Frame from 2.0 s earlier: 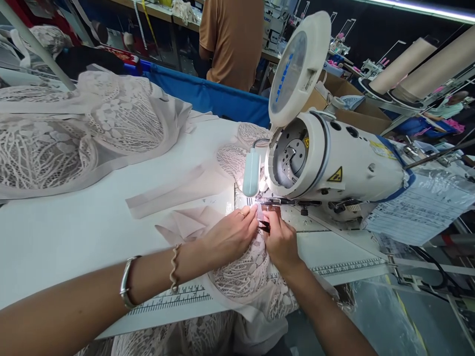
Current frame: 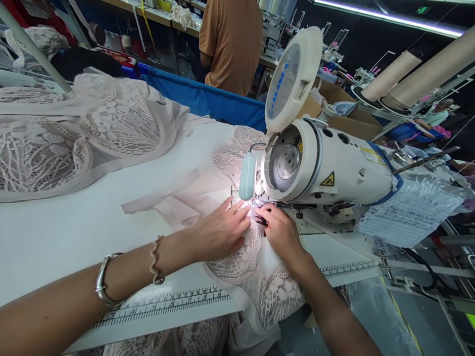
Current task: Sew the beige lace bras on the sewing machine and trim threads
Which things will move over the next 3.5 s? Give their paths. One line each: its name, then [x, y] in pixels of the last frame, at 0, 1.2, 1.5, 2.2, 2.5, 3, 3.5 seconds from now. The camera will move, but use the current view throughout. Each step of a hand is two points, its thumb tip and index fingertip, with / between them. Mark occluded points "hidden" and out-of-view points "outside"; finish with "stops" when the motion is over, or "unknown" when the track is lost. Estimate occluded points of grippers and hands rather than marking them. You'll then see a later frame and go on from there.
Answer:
beige lace bra: [252, 265] [255, 244] [255, 240] [254, 236] [254, 235] [256, 231] [257, 230]
thread snips with black blades: [262, 221] [270, 234] [268, 229] [268, 226] [268, 226] [272, 224] [278, 237]
left hand: [243, 237]/[244, 226] [254, 243]/[254, 242] [256, 243]/[249, 235] [254, 243]/[247, 226] [253, 241]/[251, 221] [255, 238]/[250, 222] [254, 231]/[254, 222]
right hand: [268, 220]/[256, 213] [276, 233]/[257, 214] [275, 228]/[255, 209] [272, 222]/[254, 211] [271, 221]/[254, 213] [272, 218]/[261, 215] [283, 225]/[261, 220]

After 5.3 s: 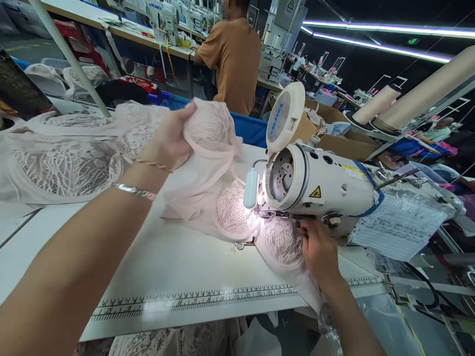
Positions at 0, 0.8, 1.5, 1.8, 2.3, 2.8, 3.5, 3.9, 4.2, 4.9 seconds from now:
beige lace bra: [208, 148] [176, 154] outside outside outside outside hidden hidden outside outside
thread snips with black blades: [303, 229] [220, 191] [228, 310] outside outside [289, 355] outside outside outside outside
left hand: [199, 104]/[210, 109] [134, 98]/[161, 99] unknown
right hand: [305, 231]/[295, 229] [228, 172]/[226, 180] [192, 327]/[217, 332] outside outside outside outside outside outside outside

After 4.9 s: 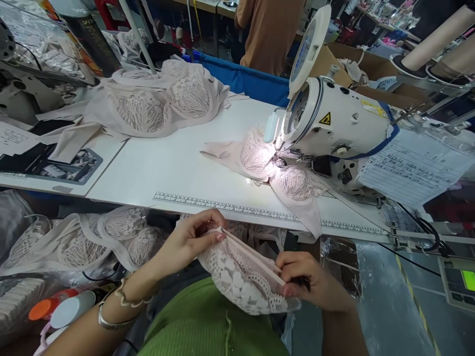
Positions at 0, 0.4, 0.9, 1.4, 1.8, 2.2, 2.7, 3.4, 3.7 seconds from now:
beige lace bra: [243, 275] [240, 247] [246, 244] [246, 254] [258, 251] [261, 251] [265, 250] [261, 253] [260, 252]
thread snips with black blades: [300, 282] [301, 256] [301, 248] [297, 253] [294, 257] [294, 251] [295, 244] [285, 243] [276, 241]
left hand: [227, 232]/[223, 237] [219, 229]/[218, 229] [218, 226]/[218, 226] [244, 257]/[247, 241] [256, 248]/[249, 258] [257, 249]/[250, 259] [260, 249]/[247, 257] [270, 240]/[267, 246] [269, 242]/[267, 249]
right hand: [279, 286]/[282, 296] [281, 246]/[282, 254] [284, 236]/[284, 239] [269, 254]/[273, 262] [271, 250]/[273, 249] [272, 249]/[274, 252] [273, 243]/[284, 245] [291, 237]/[278, 247] [271, 237]/[269, 238]

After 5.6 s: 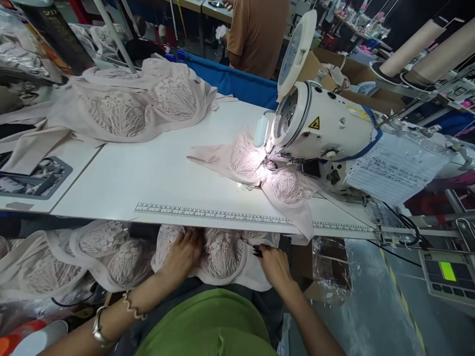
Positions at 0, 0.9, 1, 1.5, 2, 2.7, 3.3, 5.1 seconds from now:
beige lace bra: [263, 176] [265, 172] [265, 171] [263, 170] [261, 170] [263, 174] [261, 172] [242, 164]
beige lace bra: [212, 255] [202, 254] stops
thread snips with black blades: [259, 252] [273, 209] [274, 206] [281, 184] [277, 183] [276, 177] [275, 184] [274, 187]
left hand: [203, 244]/[204, 248] [248, 179]/[252, 184] [249, 177]/[254, 182] [251, 177]/[261, 176] [248, 167]/[259, 171] [263, 189]/[260, 177] [251, 182]/[262, 173] unknown
right hand: [259, 252]/[257, 254] [283, 172]/[283, 170] [283, 171]/[283, 170] [281, 179]/[268, 174] [280, 179]/[265, 172] [273, 176]/[271, 173] [284, 180]/[266, 172] [278, 178]/[263, 175]

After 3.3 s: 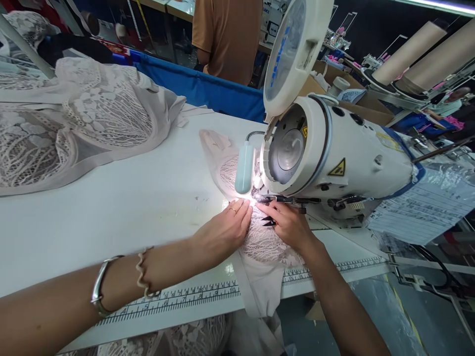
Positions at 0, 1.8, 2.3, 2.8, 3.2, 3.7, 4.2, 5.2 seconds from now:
beige lace bra: [251, 216] [225, 207] [224, 206] [223, 203] [222, 200] [222, 198] [218, 193] [222, 174]
thread snips with black blades: [269, 222] [270, 229] [273, 231] [272, 233] [272, 233] [275, 235] hidden hidden
right hand: [280, 215]/[257, 205] [274, 215]/[253, 213] [269, 216]/[252, 212] [270, 216]/[255, 216] [269, 216]/[256, 217] [265, 218]/[258, 223] [278, 217]/[257, 212] [276, 203]/[279, 200]

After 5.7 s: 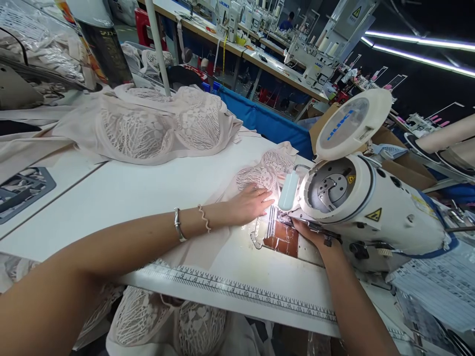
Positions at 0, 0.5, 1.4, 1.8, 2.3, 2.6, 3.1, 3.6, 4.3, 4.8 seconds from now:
beige lace bra: [254, 184] [251, 185] outside outside outside outside outside outside outside outside
left hand: [265, 211]/[269, 206] [249, 183]/[257, 175] outside outside outside outside outside outside outside outside

